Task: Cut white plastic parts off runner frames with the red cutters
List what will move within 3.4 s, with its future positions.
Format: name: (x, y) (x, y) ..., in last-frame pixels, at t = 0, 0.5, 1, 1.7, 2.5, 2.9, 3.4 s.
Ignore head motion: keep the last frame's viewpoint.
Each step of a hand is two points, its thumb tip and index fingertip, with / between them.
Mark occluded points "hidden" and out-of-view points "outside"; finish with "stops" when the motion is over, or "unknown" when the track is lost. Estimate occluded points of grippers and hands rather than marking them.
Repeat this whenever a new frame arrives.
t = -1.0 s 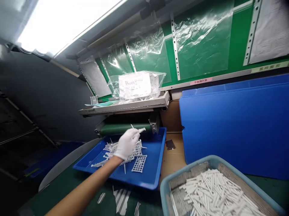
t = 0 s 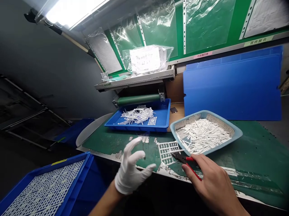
red-handled cutters: (186, 161) (174, 172) (175, 162) (175, 169) (182, 161) (184, 156) (191, 156)
white plastic grid part with runner: (169, 152) (153, 159) (159, 159) (158, 175) (169, 165) (167, 154) (179, 164)
left hand: (159, 166)/(153, 157) (154, 167)/(156, 157) (161, 193)/(155, 151) (156, 171)/(167, 163) (172, 159)/(172, 147) (169, 150)/(171, 139) (182, 153)/(191, 149)
right hand: (185, 167)/(188, 160) (172, 179)/(176, 168) (175, 168)/(176, 161) (174, 176)/(177, 156) (182, 168)/(184, 150) (183, 160)/(188, 152) (192, 164)/(192, 146)

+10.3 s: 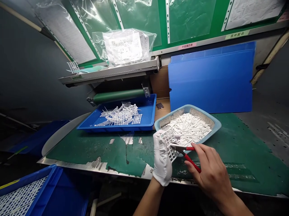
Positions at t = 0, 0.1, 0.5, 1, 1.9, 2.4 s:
white plastic grid part with runner: hidden (170, 147) (174, 161) (177, 169) (176, 163) (178, 166)
right hand: (187, 162)/(193, 144) (188, 159)/(193, 142) (193, 158)/(186, 137) (195, 163)/(188, 139) (193, 159)/(186, 135) (194, 159)/(188, 138)

